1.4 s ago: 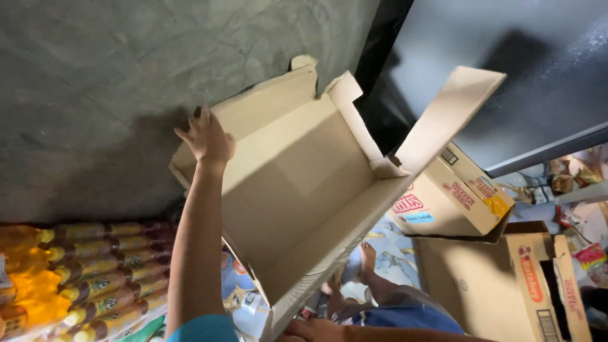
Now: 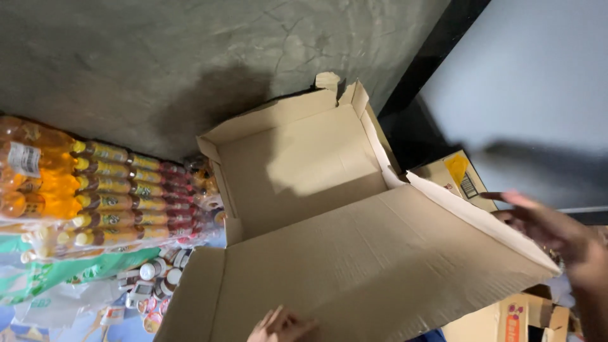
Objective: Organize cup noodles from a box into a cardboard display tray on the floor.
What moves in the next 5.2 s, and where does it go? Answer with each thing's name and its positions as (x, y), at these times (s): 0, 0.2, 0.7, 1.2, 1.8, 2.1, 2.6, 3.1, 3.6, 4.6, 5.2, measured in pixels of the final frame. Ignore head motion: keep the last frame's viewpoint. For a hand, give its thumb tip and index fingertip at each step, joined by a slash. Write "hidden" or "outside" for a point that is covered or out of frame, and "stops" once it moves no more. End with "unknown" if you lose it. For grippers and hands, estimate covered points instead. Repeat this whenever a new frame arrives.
shallow cardboard display tray with lid: (309, 190) (311, 188) (313, 174) (316, 169) (322, 190) (321, 193) (314, 173) (303, 169) (304, 167) (312, 161) (312, 161)
left hand: (311, 333)/(316, 327) (303, 325)/(314, 311) unknown
right hand: (526, 188)/(487, 195) (474, 212)/(464, 220) (449, 187)/(450, 188) (431, 208)/(439, 190) (381, 178)/(391, 134) (373, 176)/(384, 126) (374, 202)/(366, 155) (368, 189)/(338, 179) (360, 186)/(348, 179) (297, 196)/(288, 161) (246, 216)/(230, 187)

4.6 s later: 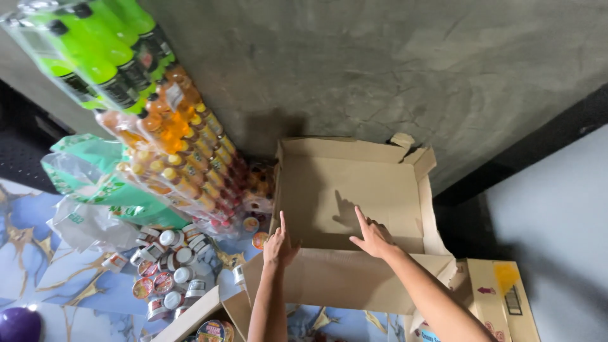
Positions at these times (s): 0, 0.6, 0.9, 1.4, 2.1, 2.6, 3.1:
open cardboard box of cup noodles: (209, 325) (209, 325) (209, 325) (209, 325) outside outside outside
left hand: (301, 241)/(278, 210) (239, 255)/(200, 246) (199, 285)/(157, 295) (170, 334)/outside outside outside outside
right hand: (353, 239)/(359, 204) (297, 233)/(296, 200) (256, 250)/(249, 216) (218, 281)/(209, 252) (215, 328)/(208, 305) (210, 325)/(194, 317) (170, 332)/(150, 330)

